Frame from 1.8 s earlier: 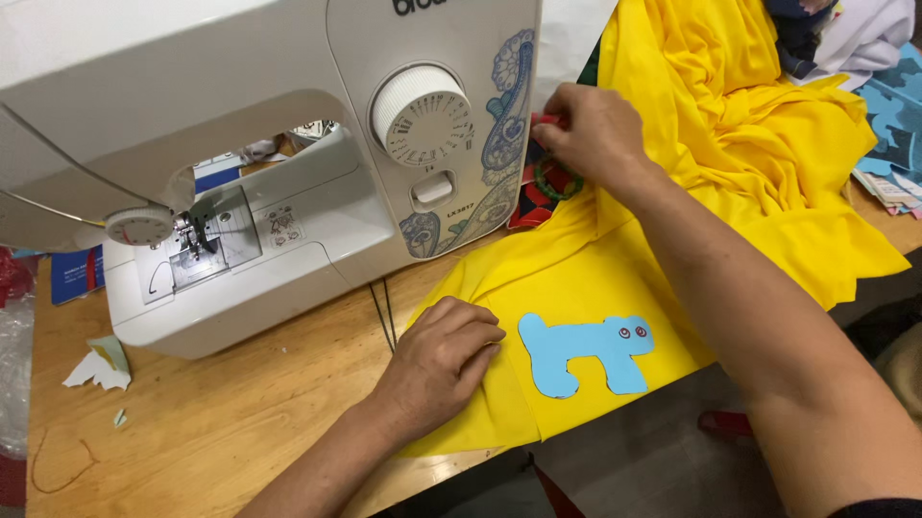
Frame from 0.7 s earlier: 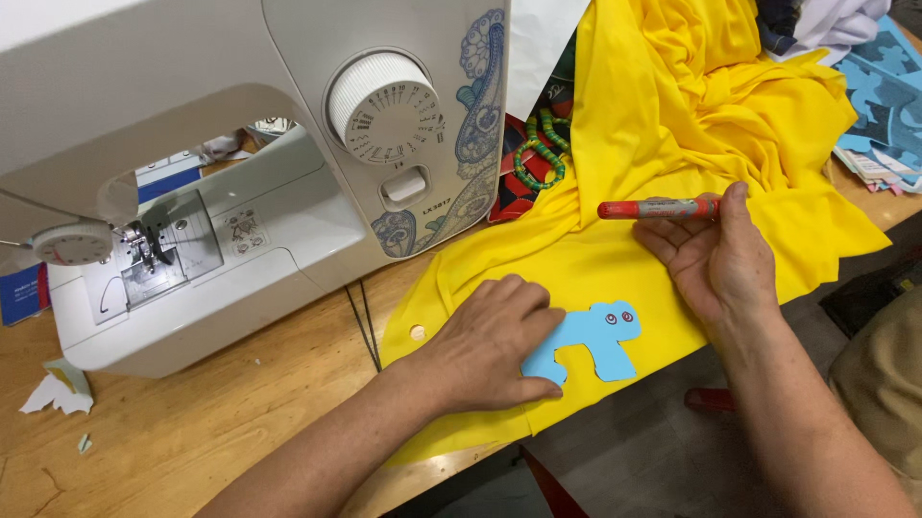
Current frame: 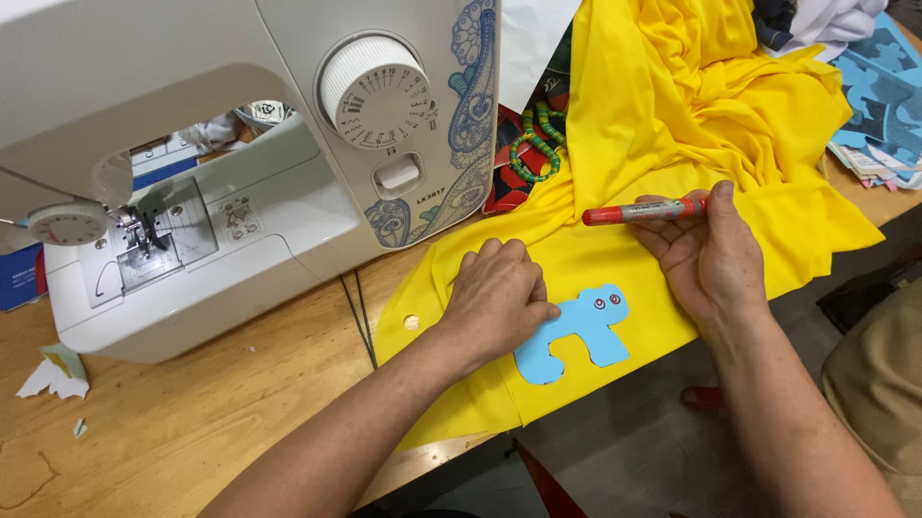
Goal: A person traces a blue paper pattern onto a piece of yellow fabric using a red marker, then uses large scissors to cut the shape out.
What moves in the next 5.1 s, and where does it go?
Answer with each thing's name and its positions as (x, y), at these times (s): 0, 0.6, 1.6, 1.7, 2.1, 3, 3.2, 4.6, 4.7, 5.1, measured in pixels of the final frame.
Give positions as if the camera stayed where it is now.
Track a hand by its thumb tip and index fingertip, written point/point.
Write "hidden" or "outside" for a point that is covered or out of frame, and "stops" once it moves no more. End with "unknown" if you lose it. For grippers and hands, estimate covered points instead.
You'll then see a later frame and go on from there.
red and grey marker: (653, 211) (665, 208) (638, 240) (627, 254) (642, 327) (668, 271) (625, 277) (604, 300) (603, 304) (596, 308)
narrow red marker cap: (602, 216) (615, 215) (586, 257) (573, 273) (563, 363) (549, 419) (561, 394) (554, 384) stops
left hand: (557, 312)/(538, 313) (495, 282)/(494, 282) (502, 358)/(496, 326) (514, 342)/(499, 300) (593, 378)/(532, 375) (579, 431)/(522, 413) (580, 403)/(534, 383) (573, 385)/(530, 370) stops
right hand: (728, 183)/(688, 197) (748, 178)/(704, 195) (718, 200)/(684, 217) (712, 210)/(680, 222) (631, 325)/(612, 323) (654, 270)/(649, 261) (594, 286)/(610, 265) (568, 309)/(591, 290) (567, 313)/(586, 297) (561, 320)/(576, 300)

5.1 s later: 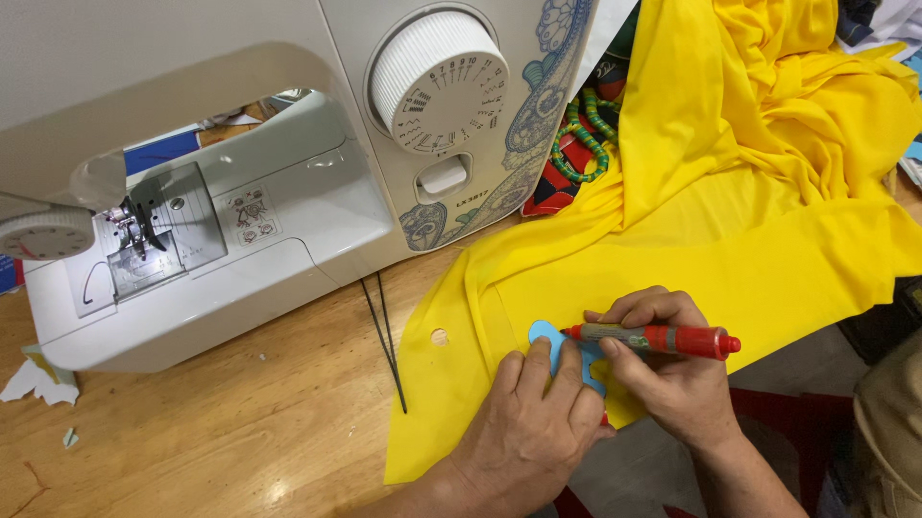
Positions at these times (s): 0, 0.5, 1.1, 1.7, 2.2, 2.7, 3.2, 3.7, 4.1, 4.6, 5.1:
red and grey marker: (651, 338) (654, 344) (670, 345) (685, 345) (684, 344) (685, 335) (710, 324) (719, 319) (712, 317) (713, 314) (719, 313)
narrow red marker cap: (604, 420) (604, 420) (605, 419) (607, 418) (632, 410) (633, 411) (633, 402) (636, 399) (640, 396) stops
left hand: (621, 424)/(577, 400) (620, 419)/(576, 399) (621, 423)/(577, 398) (618, 427)/(581, 392) (646, 417)/(614, 386) (649, 418)/(609, 391) (643, 412)/(615, 384) (641, 412)/(617, 380) (648, 406)/(622, 375) stops
right hand: (609, 346)/(629, 327) (609, 347)/(629, 330) (623, 344)/(654, 329) (641, 340)/(671, 327) (640, 337)/(667, 328) (639, 332)/(666, 322) (664, 321)/(695, 309) (675, 315)/(705, 305) stops

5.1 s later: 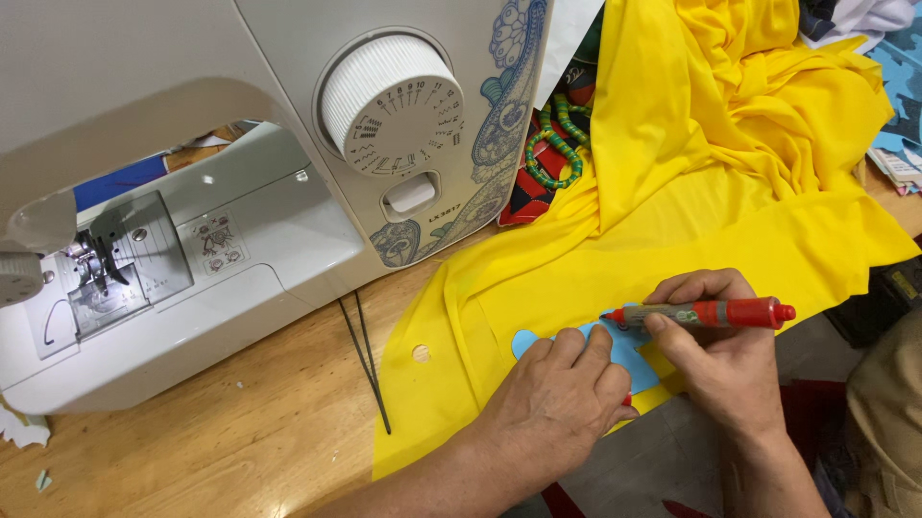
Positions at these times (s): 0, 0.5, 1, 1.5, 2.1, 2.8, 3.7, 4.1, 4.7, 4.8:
red and grey marker: (697, 314) (700, 310) (700, 309) (706, 302) (743, 295) (698, 302) (694, 303) (702, 300) (716, 298) (709, 298)
right hand: (654, 316)/(680, 305) (657, 312)/(685, 300) (656, 311)/(682, 300) (662, 305)/(690, 291) (698, 294)/(729, 283) (654, 307)/(679, 294) (651, 310)/(674, 295) (660, 304)/(684, 293) (671, 300)/(699, 288) (664, 301)/(690, 291)

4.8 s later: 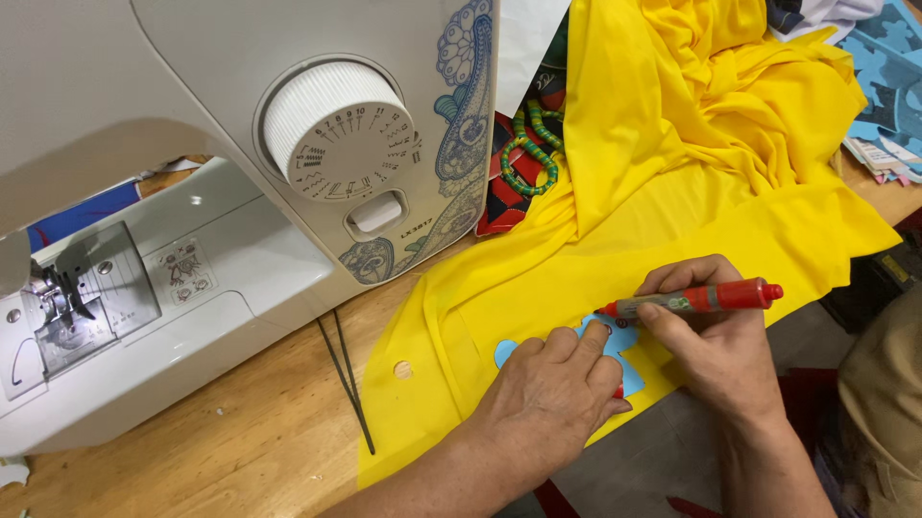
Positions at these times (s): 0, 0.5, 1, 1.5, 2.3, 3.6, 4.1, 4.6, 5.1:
red and grey marker: (687, 301) (694, 300) (693, 300) (695, 299) (698, 300) (709, 299) (710, 295) (708, 294) (718, 300)
narrow red marker cap: (618, 391) (618, 393) (626, 393) (626, 394) (627, 393) (638, 398) (651, 394) stops
left hand: (626, 407)/(603, 377) (626, 408)/(602, 375) (633, 402)/(607, 374) (635, 405)/(608, 375) (632, 404)/(609, 371) (647, 407)/(613, 375) (660, 403)/(627, 373) stops
right hand: (644, 305)/(668, 293) (650, 304)/(674, 292) (647, 306)/(672, 294) (651, 305)/(676, 292) (655, 303)/(680, 291) (674, 300)/(694, 289) (669, 297)/(696, 286) (666, 297)/(693, 286) (672, 302)/(701, 291)

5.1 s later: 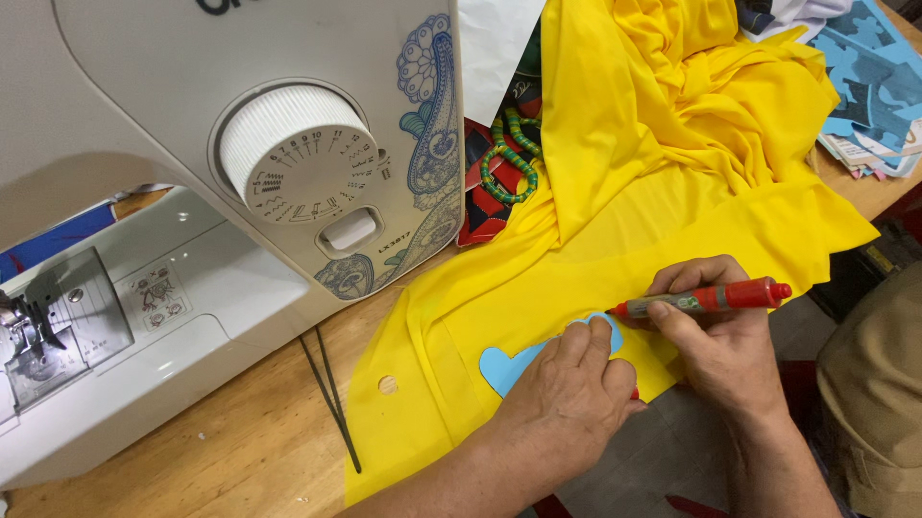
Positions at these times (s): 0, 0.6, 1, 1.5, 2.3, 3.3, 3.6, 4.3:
red and grey marker: (699, 301) (704, 303) (684, 301) (698, 306) (783, 324) (662, 381) (669, 399) (637, 431)
narrow red marker cap: (634, 394) (638, 389) (637, 390) (637, 390) (631, 368) (477, 397) (493, 437) (517, 464)
left hand: (646, 402)/(615, 372) (644, 401)/(618, 366) (644, 399)/(618, 362) (642, 398)/(618, 364) (650, 391)/(617, 359) (481, 437)/(523, 384) (508, 463)/(513, 394) (531, 498)/(541, 474)
right hand: (654, 305)/(681, 293) (661, 305)/(688, 293) (640, 308)/(664, 293) (652, 313)/(677, 300) (739, 336)/(775, 306) (666, 401)/(620, 382) (637, 423)/(620, 378) (623, 473)/(603, 424)

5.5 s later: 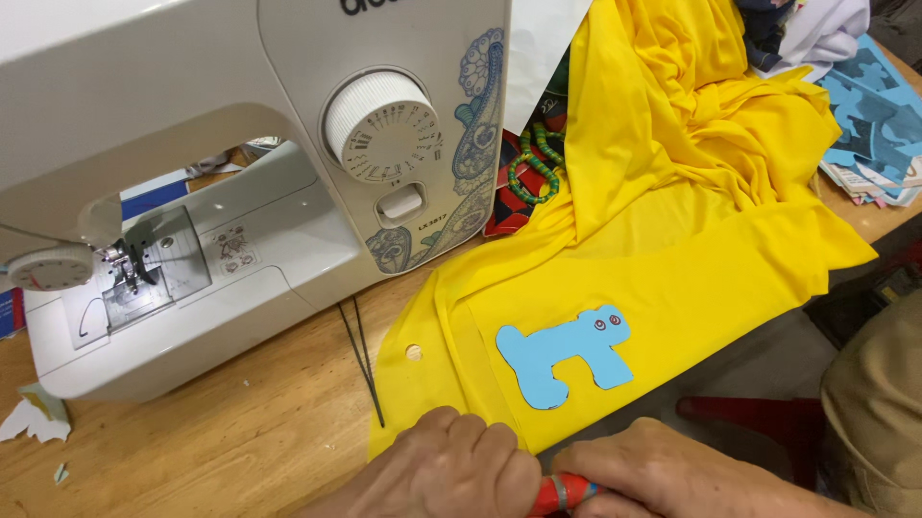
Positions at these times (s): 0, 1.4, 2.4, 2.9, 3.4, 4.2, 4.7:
red and grey marker: (573, 492) (723, 274) (684, 282) (680, 283) (691, 282) (698, 292) (700, 300)
narrow red marker cap: hidden (798, 285) (741, 269) (735, 270) (749, 271) (757, 285) (760, 298)
wide red marker cap: (545, 496) (392, 308) stops
left hand: (513, 465)/(489, 491) (640, 404)/(613, 346) (650, 410)/(615, 336) (649, 411)/(616, 333) (650, 411)/(616, 337) stops
right hand: (570, 509)/(582, 503) (744, 286)/(735, 265) (643, 293)/(673, 275) (638, 296)/(670, 277) (650, 292)/(682, 274) (652, 298)/(689, 286) (654, 303)/(692, 292)

